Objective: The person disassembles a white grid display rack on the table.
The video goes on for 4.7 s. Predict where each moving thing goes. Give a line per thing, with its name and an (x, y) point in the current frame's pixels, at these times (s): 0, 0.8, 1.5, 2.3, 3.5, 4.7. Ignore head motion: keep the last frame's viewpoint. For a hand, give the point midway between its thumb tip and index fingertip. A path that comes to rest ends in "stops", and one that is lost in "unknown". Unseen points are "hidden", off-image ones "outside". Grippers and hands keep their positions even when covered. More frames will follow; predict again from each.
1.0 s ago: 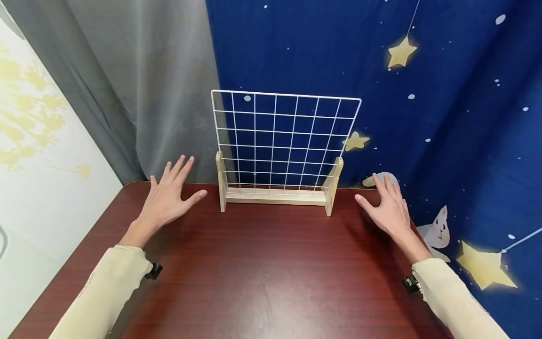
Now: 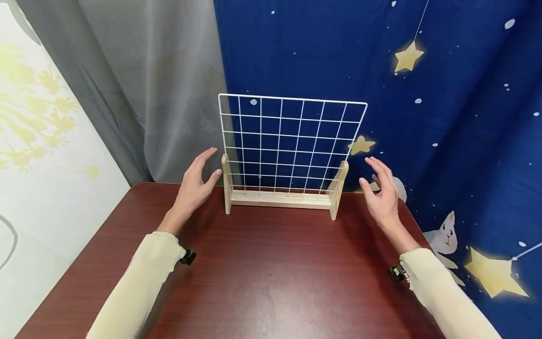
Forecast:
white wire grid panel: (288, 151) (288, 151) (288, 151) (288, 150) (281, 161) (274, 173)
wooden rack base: (280, 200) (280, 200) (281, 199) (280, 199) (274, 211) (268, 224)
left hand: (213, 160) (220, 157) (220, 158) (220, 159) (209, 175) (196, 194)
right hand: (359, 170) (344, 166) (340, 167) (340, 166) (336, 174) (333, 185)

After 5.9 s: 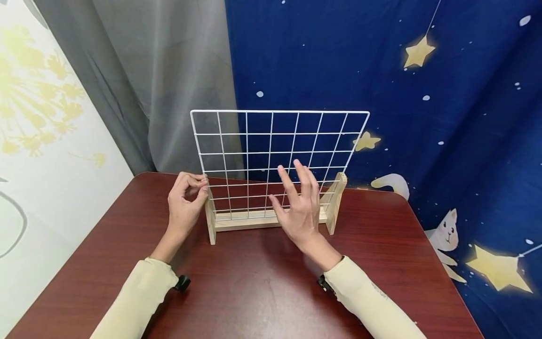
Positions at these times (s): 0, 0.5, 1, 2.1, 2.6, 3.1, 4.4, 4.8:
white wire grid panel: (279, 167) (279, 167) (280, 167) (279, 167) (281, 159) (278, 151) (278, 119) (279, 110)
right hand: (270, 182) (261, 181) (259, 177) (261, 174) (262, 167) (261, 158) (261, 127) (260, 119)

